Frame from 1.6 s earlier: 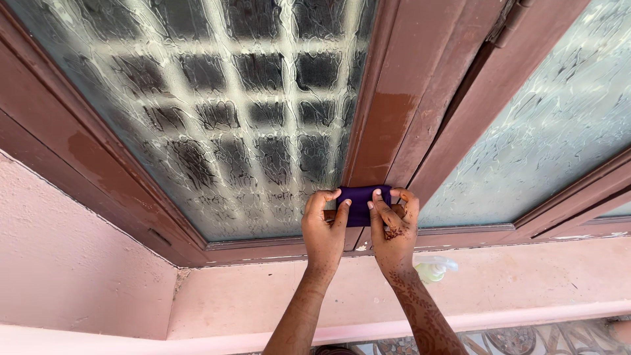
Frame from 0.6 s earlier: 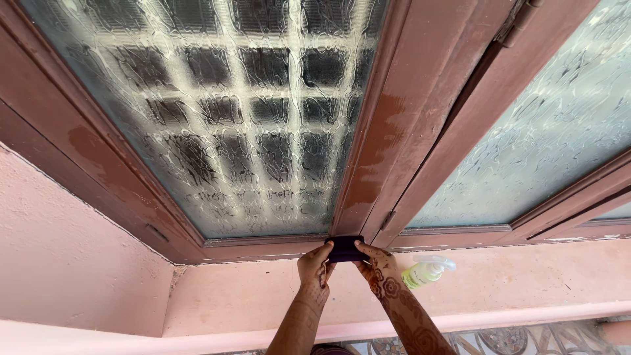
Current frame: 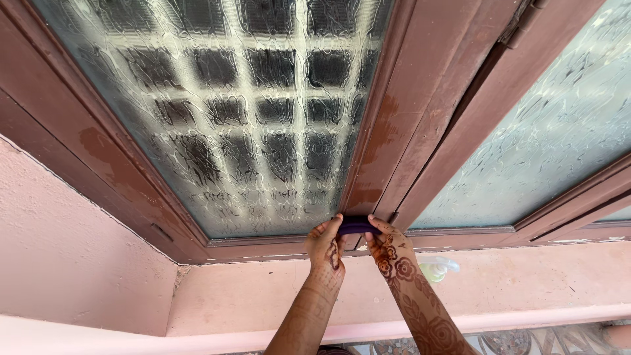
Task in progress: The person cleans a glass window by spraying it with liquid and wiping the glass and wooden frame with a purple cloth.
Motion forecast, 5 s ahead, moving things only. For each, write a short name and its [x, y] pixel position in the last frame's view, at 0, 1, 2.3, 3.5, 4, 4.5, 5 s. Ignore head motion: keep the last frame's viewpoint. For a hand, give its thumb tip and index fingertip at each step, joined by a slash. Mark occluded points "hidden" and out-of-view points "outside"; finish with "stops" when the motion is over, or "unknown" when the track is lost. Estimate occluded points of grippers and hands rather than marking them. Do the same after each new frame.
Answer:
folded purple cloth: [356, 226] [371, 206] [349, 249] [341, 239] [335, 244] [329, 246] [311, 252]
left hand: [338, 217]/[335, 223] [355, 199]/[346, 196] [341, 244]/[334, 248] [329, 237]/[328, 239] [323, 240]/[323, 246] [314, 243]/[315, 247] [301, 249]/[303, 250]
right hand: [373, 218]/[374, 222] [384, 196]/[390, 202] [358, 241]/[361, 248] [354, 235]/[356, 237] [347, 238]/[348, 241] [341, 244]/[342, 246] [322, 248]/[324, 250]

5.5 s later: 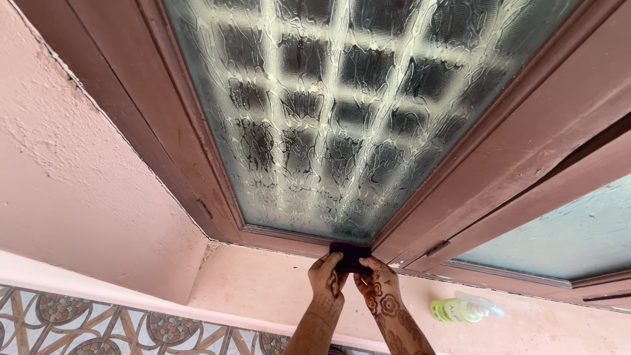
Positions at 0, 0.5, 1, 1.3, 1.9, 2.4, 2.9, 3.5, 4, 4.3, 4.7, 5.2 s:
folded purple cloth: [351, 258] [327, 250] [323, 253] [329, 254] [340, 252] [332, 253] [339, 257] [262, 253] [311, 252] [346, 255] [355, 249] [384, 208]
left hand: [338, 250]/[337, 252] [316, 239]/[314, 246] [312, 243]/[309, 250] [319, 244]/[316, 250] [329, 241]/[326, 249] [321, 241]/[317, 249] [326, 245]/[323, 252] [249, 242]/[247, 250] [295, 241]/[295, 249] [329, 242]/[326, 251] [337, 238]/[336, 246] [362, 191]/[363, 197]
right hand: [365, 256]/[366, 258] [340, 245]/[340, 249] [335, 246]/[334, 251] [343, 246]/[341, 252] [352, 245]/[353, 251] [341, 243]/[345, 247] [348, 245]/[348, 251] [270, 242]/[275, 246] [322, 241]/[323, 246] [359, 245]/[357, 250] [370, 233]/[367, 244] [413, 197]/[404, 199]

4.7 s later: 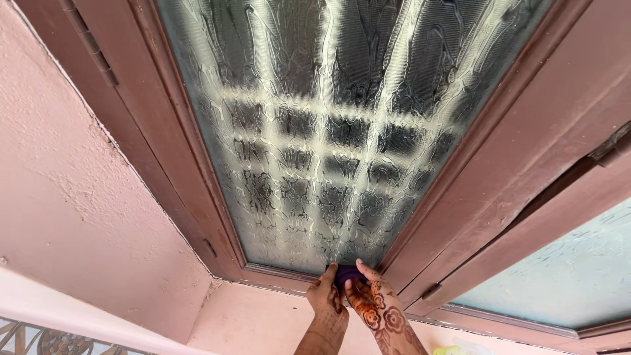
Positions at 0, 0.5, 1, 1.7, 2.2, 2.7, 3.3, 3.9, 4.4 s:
folded purple cloth: [348, 276] [368, 237] [367, 251] [348, 288] [375, 239] [395, 206] [381, 210] [404, 180] [445, 118]
left hand: [332, 264]/[331, 272] [347, 220]/[349, 225] [355, 237]/[348, 243] [337, 271]/[333, 285] [356, 218]/[351, 229] [381, 203]/[365, 192] [366, 230]/[375, 206] [385, 203]/[399, 170] [400, 149]/[435, 97]
right hand: [363, 261]/[360, 271] [392, 227]/[387, 229] [381, 243]/[371, 248] [362, 277]/[359, 282] [399, 227]/[390, 234] [403, 218]/[437, 195] [381, 238]/[387, 214] [409, 208]/[409, 178] [443, 165]/[447, 112]

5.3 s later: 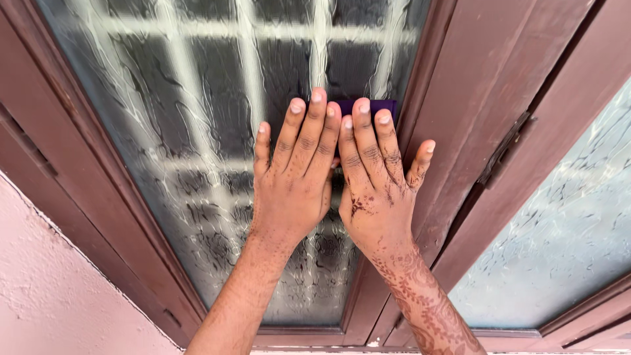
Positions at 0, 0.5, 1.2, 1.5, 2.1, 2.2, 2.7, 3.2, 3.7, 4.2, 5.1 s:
folded purple cloth: [353, 122] [345, 205] [346, 196] [349, 136] [357, 91] [348, 124] [345, 181] [367, 56] [352, 125] [363, 46] [357, 64]
left hand: [323, 159]/[331, 113] [330, 222]/[334, 193] [324, 221]/[335, 186] [324, 170]/[334, 121] [337, 131]/[338, 68] [329, 160]/[330, 107] [328, 209]/[332, 166] [339, 105]/[348, 29] [330, 165]/[333, 108] [338, 96]/[344, 14] [338, 112]/[345, 28]
right hand: [363, 167]/[348, 122] [351, 226]/[342, 200] [353, 225]/[348, 194] [363, 179]/[352, 130] [366, 141]/[360, 84] [358, 168]/[351, 119] [356, 215]/[347, 176] [373, 116]/[371, 47] [355, 175]/[355, 121] [376, 107]/[371, 36] [375, 113]/[365, 51]

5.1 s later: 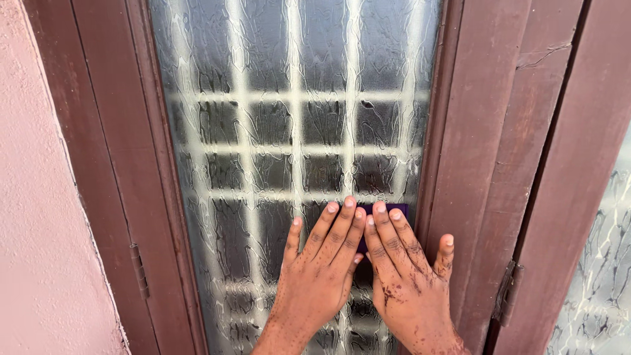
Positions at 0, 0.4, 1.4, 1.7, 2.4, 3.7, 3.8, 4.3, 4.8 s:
folded purple cloth: [368, 228] [368, 174] [356, 142] [351, 164] [319, 173] [268, 128] [266, 127] [254, 186] [194, 127]
left hand: [357, 257]/[359, 212] [354, 206]/[357, 159] [342, 176]/[344, 126] [340, 191]/[339, 142] [308, 196]/[307, 152] [259, 152]/[253, 101] [257, 151]/[250, 101] [251, 209]/[240, 171] [196, 157]/[179, 110]
right hand: [383, 257]/[372, 220] [378, 206]/[368, 166] [375, 179]/[359, 134] [369, 195]/[355, 153] [334, 206]/[319, 162] [287, 163]/[266, 112] [285, 161]/[264, 110] [275, 216]/[253, 176] [225, 163]/[191, 115]

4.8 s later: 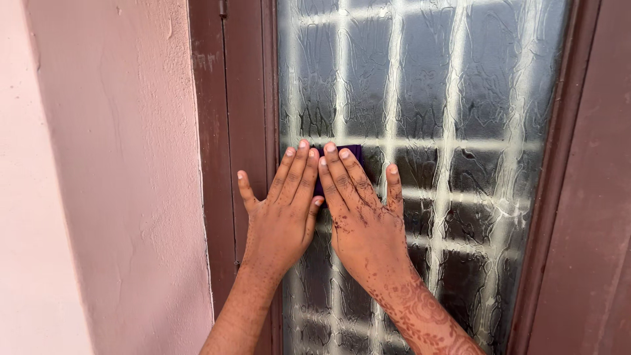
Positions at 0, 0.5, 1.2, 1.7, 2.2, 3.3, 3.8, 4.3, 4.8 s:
folded purple cloth: [322, 171] [323, 231] [319, 228] [321, 295] [323, 276] [348, 160] [348, 166] [343, 180] [344, 222]
left hand: [317, 196]/[313, 156] [318, 254]/[313, 214] [317, 261]/[305, 209] [322, 323]/[310, 273] [319, 303]/[309, 257] [336, 176]/[338, 134] [340, 186]/[342, 146] [340, 201]/[335, 161] [340, 243]/[336, 205]
right hand: [342, 205]/[325, 160] [341, 265]/[325, 223] [336, 266]/[322, 220] [339, 344]/[327, 300] [328, 328]/[328, 283] [346, 188]/[350, 158] [352, 192]/[351, 157] [347, 205]/[347, 177] [347, 243]/[345, 209]

